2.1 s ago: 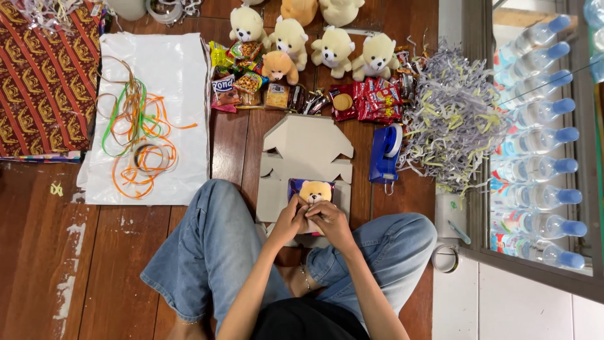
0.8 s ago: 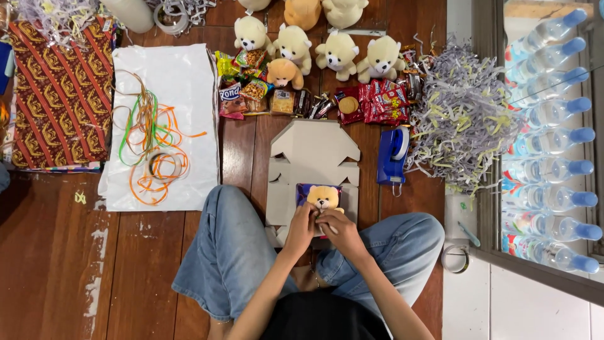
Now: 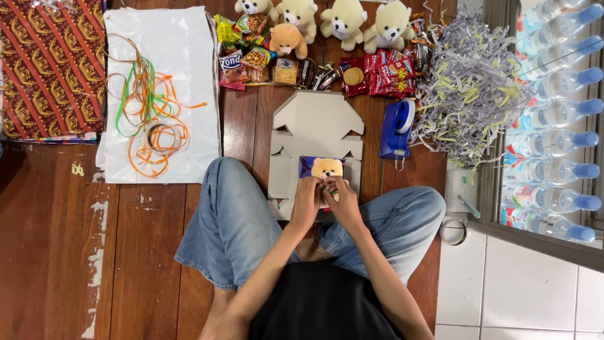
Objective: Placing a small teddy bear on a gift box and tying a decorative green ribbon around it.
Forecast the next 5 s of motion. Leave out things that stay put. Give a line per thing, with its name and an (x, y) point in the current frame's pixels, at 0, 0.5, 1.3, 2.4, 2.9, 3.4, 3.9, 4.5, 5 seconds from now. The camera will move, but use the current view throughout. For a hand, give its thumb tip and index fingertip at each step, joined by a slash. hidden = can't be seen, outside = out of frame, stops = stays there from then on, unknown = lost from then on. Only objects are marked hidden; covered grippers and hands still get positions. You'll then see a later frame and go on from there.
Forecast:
left hand: (320, 186)/(321, 189) (321, 188)/(321, 192) (321, 186)/(321, 190) (321, 208)/(321, 205) (309, 210)/(307, 208) (322, 207)/(314, 201) (304, 191)/(302, 197) (314, 197)/(315, 191) (319, 198)/(315, 192)
right hand: (324, 193)/(325, 183) (327, 188)/(323, 183) (326, 188)/(324, 186) (333, 206)/(328, 198) (339, 215)/(337, 216) (323, 201)/(327, 200) (356, 181)/(349, 184) (327, 199)/(327, 194) (324, 197)/(326, 192)

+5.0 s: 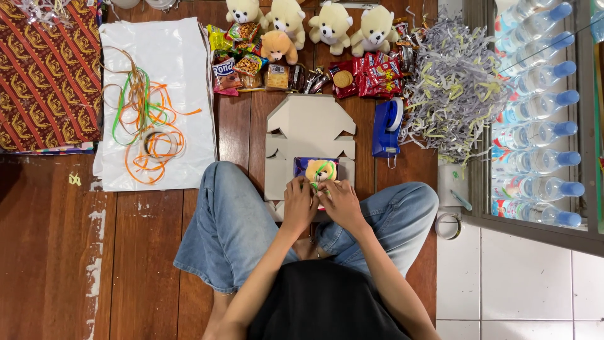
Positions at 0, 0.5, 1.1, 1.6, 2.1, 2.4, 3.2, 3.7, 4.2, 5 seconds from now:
green ribbon: (319, 180) (323, 189) (281, 186) (258, 180) (258, 180) (258, 180) (258, 180) (258, 180) (258, 180) (285, 172)
purple gift box: (316, 181) (316, 181) (316, 181) (316, 183) (317, 183) (317, 183) (317, 182) (316, 181) (312, 169) (315, 175)
left hand: (315, 197)/(311, 191) (309, 191)/(306, 195) (229, 158)/(204, 155) (295, 186)/(293, 177) (291, 188)/(291, 185) (290, 189)/(291, 185) (292, 189)/(291, 186) (297, 172)/(296, 175) (293, 161)/(293, 166) (276, 169)/(273, 177)
right hand: (320, 195)/(322, 190) (349, 173)/(336, 179) (388, 169)/(389, 151) (342, 187)/(343, 175) (347, 198)/(345, 186) (349, 198)/(343, 182) (340, 192)/(340, 186) (337, 176)/(339, 173) (333, 164)/(334, 163) (368, 174)/(356, 170)

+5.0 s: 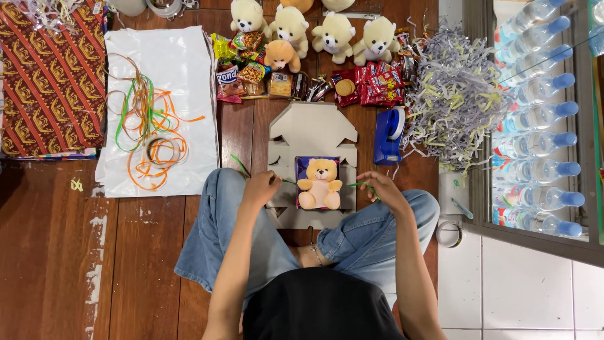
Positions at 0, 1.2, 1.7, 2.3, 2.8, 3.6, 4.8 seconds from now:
green ribbon: (288, 181) (287, 186) (318, 172) (334, 178) (330, 179) (333, 186) (322, 181)
left hand: (279, 178)/(276, 186) (260, 174)/(261, 160) (317, 177)/(322, 176) (332, 186)/(337, 184) (330, 181)/(332, 189) (326, 180)/(327, 185) (272, 178)/(275, 184)
right hand: (370, 184)/(358, 179) (384, 173)/(368, 166) (349, 175)/(345, 175) (336, 183)/(337, 168) (333, 184)/(332, 180) (333, 190)/(335, 182) (380, 177)/(380, 173)

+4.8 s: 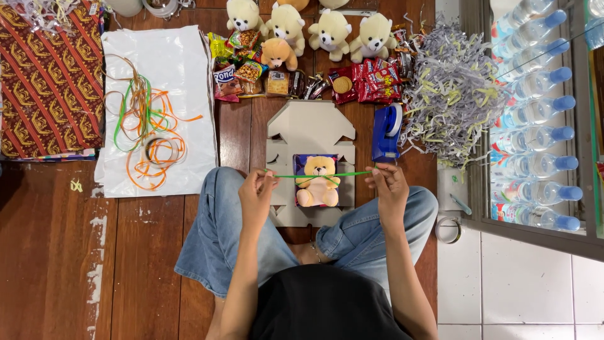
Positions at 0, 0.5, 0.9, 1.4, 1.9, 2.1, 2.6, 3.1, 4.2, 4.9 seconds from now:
green ribbon: (319, 176) (318, 183) (316, 188) (319, 186) (319, 186) (318, 187) (317, 185) (320, 184) (313, 187) (314, 186)
left hand: (268, 173)/(272, 180) (242, 177)/(247, 184) (250, 177)/(241, 164) (311, 192)/(308, 182) (309, 189)/(306, 183) (311, 189)/(306, 182) (309, 189)/(307, 188) (309, 186)/(308, 185) (291, 190)/(296, 180) (296, 186)/(298, 184)
right hand: (376, 170)/(377, 167) (391, 175)/(391, 172) (373, 182)/(375, 172) (327, 191)/(328, 184) (325, 193)/(330, 188) (326, 192)/(331, 188) (323, 186)/(327, 183) stops

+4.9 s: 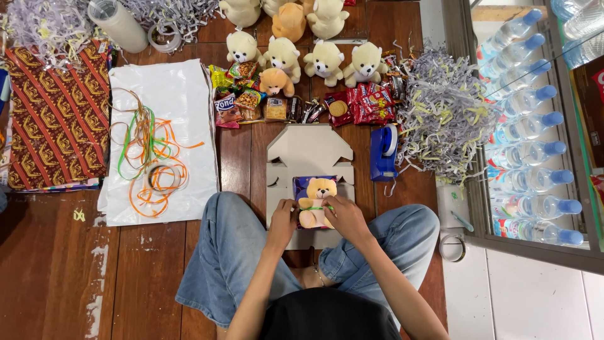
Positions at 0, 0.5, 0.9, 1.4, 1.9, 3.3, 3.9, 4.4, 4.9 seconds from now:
left hand: (295, 209)/(298, 207) (293, 209)/(298, 206) (307, 207)/(302, 208) (309, 207)/(307, 208) (308, 207)/(305, 209) (309, 209)/(305, 215) (308, 206)/(307, 215) (315, 210)/(306, 211) (314, 209)/(312, 210)

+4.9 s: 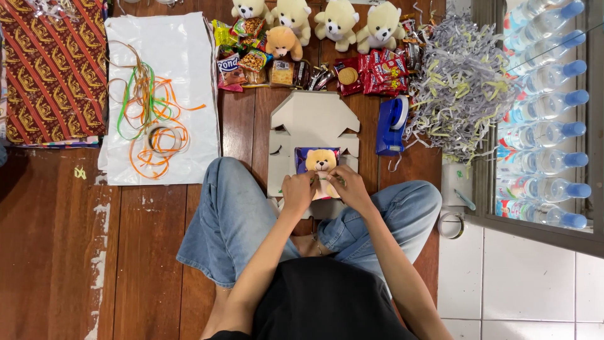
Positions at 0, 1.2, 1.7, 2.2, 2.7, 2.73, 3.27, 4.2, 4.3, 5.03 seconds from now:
left hand: (316, 179)/(314, 181) (308, 164)/(309, 172) (307, 171)/(314, 173) (310, 172)/(316, 167) (312, 171)/(320, 158) (313, 172)/(320, 158) (315, 174)/(322, 159) (321, 176)/(318, 175) (317, 175)/(316, 176) (314, 172)/(314, 174)
right hand: (329, 176)/(329, 179) (328, 168)/(322, 173) (327, 172)/(320, 170) (323, 173)/(320, 172) (325, 172)/(322, 173) (325, 173)/(322, 173) (323, 176)/(325, 166) (325, 175)/(321, 172) (324, 175)/(321, 172) (318, 178)/(316, 176)

